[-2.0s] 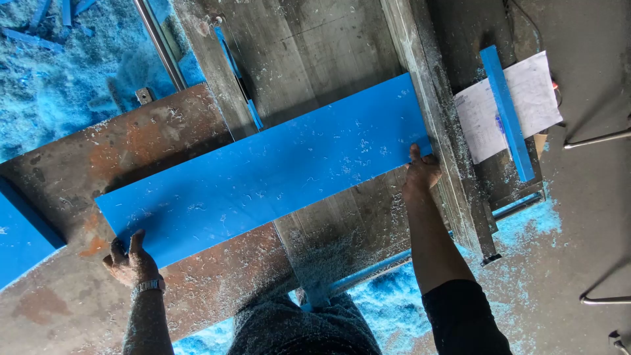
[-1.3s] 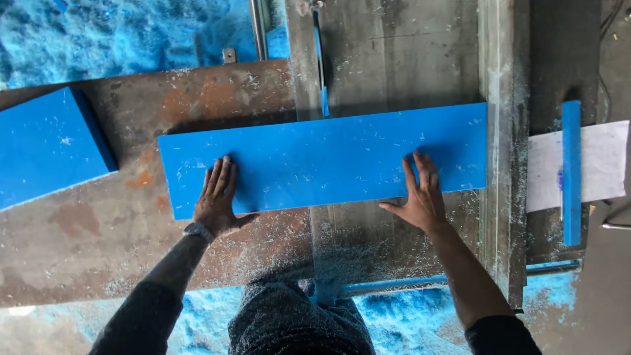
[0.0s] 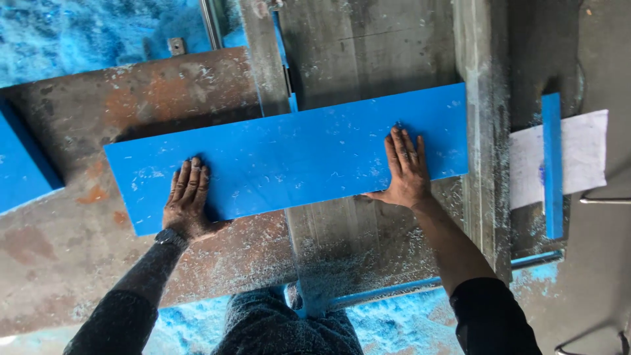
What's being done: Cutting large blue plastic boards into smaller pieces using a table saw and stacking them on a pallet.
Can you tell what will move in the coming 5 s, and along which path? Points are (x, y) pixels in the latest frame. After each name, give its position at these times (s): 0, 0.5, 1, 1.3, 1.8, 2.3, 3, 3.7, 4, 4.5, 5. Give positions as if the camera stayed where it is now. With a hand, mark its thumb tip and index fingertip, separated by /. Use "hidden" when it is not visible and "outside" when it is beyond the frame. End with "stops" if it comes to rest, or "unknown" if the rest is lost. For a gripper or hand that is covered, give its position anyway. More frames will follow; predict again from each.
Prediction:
blue plastic board: (294, 160) (298, 159) (298, 158) (297, 157) (293, 157) (295, 153) (208, 161) (187, 155) (177, 176) (182, 237) (217, 270)
blue plastic board: hidden hidden hidden hidden hidden hidden (388, 127) (389, 77) (382, 32) stops
left hand: (234, 219)/(205, 167) (233, 218)/(207, 165) (234, 217)/(208, 164) (235, 217)/(207, 164) (231, 217)/(206, 165) (232, 215)/(206, 163) (231, 209)/(204, 158) (208, 208)/(179, 159) (196, 230)/(168, 197) (203, 288)/(180, 263) (167, 301)/(156, 307)
right hand: (360, 193)/(383, 138) (362, 190)/(384, 138) (362, 188)/(386, 138) (362, 188)/(386, 137) (357, 188)/(387, 137) (357, 186)/(388, 134) (360, 178)/(388, 127) (384, 117)/(391, 71) (431, 109)/(441, 101) (300, 273)/(305, 247) (279, 285)/(301, 259)

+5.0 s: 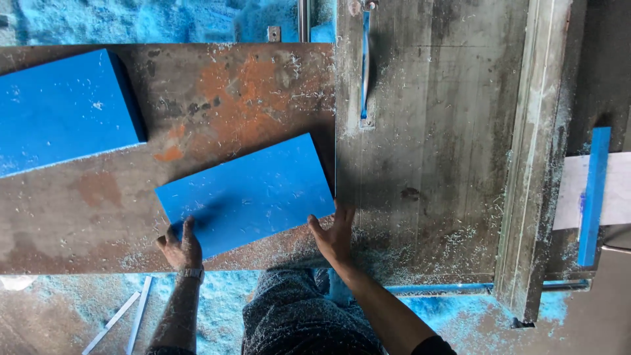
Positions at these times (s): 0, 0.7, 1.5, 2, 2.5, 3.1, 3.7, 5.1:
blue plastic board: (248, 195) (408, 183) (431, 168) (436, 167) (440, 167) (436, 165) (436, 163) (439, 130)
left hand: (194, 217)/(179, 225) (358, 202)/(330, 179) (381, 203)/(353, 175) (384, 202)/(357, 169) (384, 201)/(356, 168) (374, 205)/(355, 170) (367, 237)/(362, 216) (364, 256)/(360, 210)
right hand: (310, 216)/(333, 198) (470, 215)/(472, 228) (459, 205)/(483, 201) (438, 208)/(466, 197) (401, 209)/(424, 161) (410, 209)/(433, 159) (415, 206)/(436, 157) (416, 176)/(439, 123)

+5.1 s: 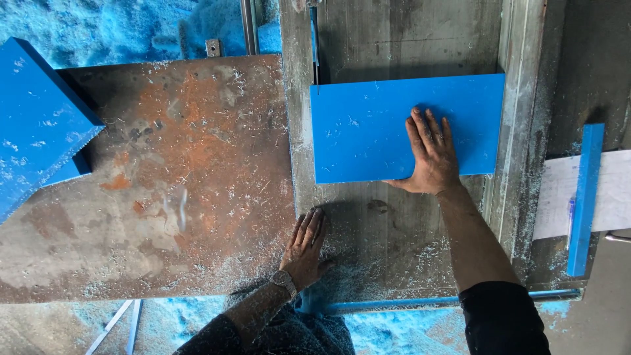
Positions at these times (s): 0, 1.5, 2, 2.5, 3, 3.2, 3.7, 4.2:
blue plastic board: (405, 128) (410, 79) (409, 63) (412, 38) outside outside stops
left hand: (334, 266)/(325, 219) (250, 173)/(226, 146) (248, 173)/(225, 145) (252, 172)/(228, 146) (249, 172)/(225, 148) (250, 173)/(226, 148) (248, 170)/(219, 144) (251, 161)/(253, 142)
right hand: (386, 179)/(404, 121) (385, 138)/(408, 71) (385, 125)/(407, 55) (385, 103)/(409, 30) (393, 25)/outside outside (376, 249)/(394, 232) (323, 270)/(335, 263)

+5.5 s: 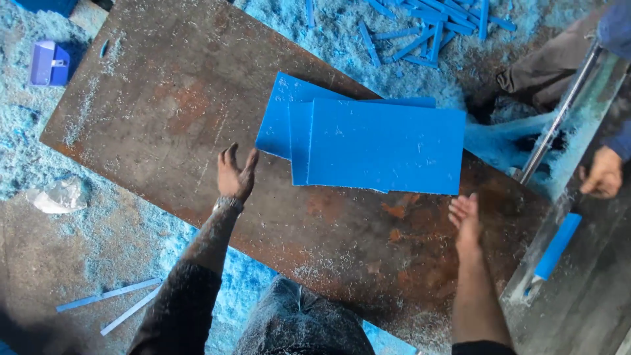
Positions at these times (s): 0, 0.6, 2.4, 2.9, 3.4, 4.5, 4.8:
blue plastic board: (385, 147) (335, 138) (259, 282) outside outside outside outside
left hand: (259, 153)/(237, 145) (263, 134)/(256, 148) outside outside outside outside outside
right hand: (475, 195)/(460, 198) (383, 152)/(405, 164) (283, 231)/(303, 220) unknown

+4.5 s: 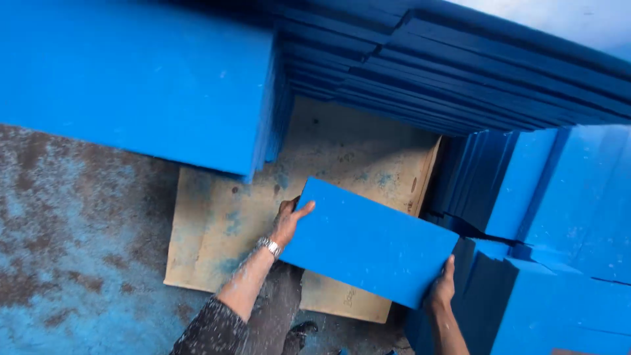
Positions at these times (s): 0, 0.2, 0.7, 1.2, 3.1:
blue plastic board: (367, 243) (360, 171) (343, 143) (341, 149) hidden
left hand: (312, 206)/(306, 205) (319, 144)/(308, 147) (303, 155)/(295, 165) (310, 158)/(306, 163) outside
right hand: (450, 257)/(442, 257) (423, 171)/(420, 181) (385, 156)/(389, 164) (387, 158)/(390, 160) outside

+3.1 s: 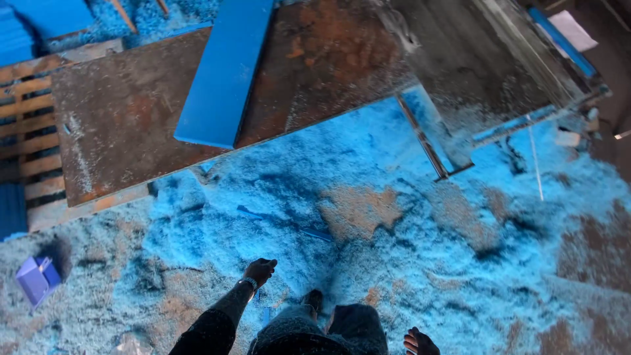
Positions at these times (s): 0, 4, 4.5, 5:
long blue plastic board: (229, 64) (332, 31) (354, 49) (336, 68)
right hand: (415, 326)/(408, 332) (398, 45)/(414, 31) (452, 23)/(460, 20) (474, 61)/(474, 75)

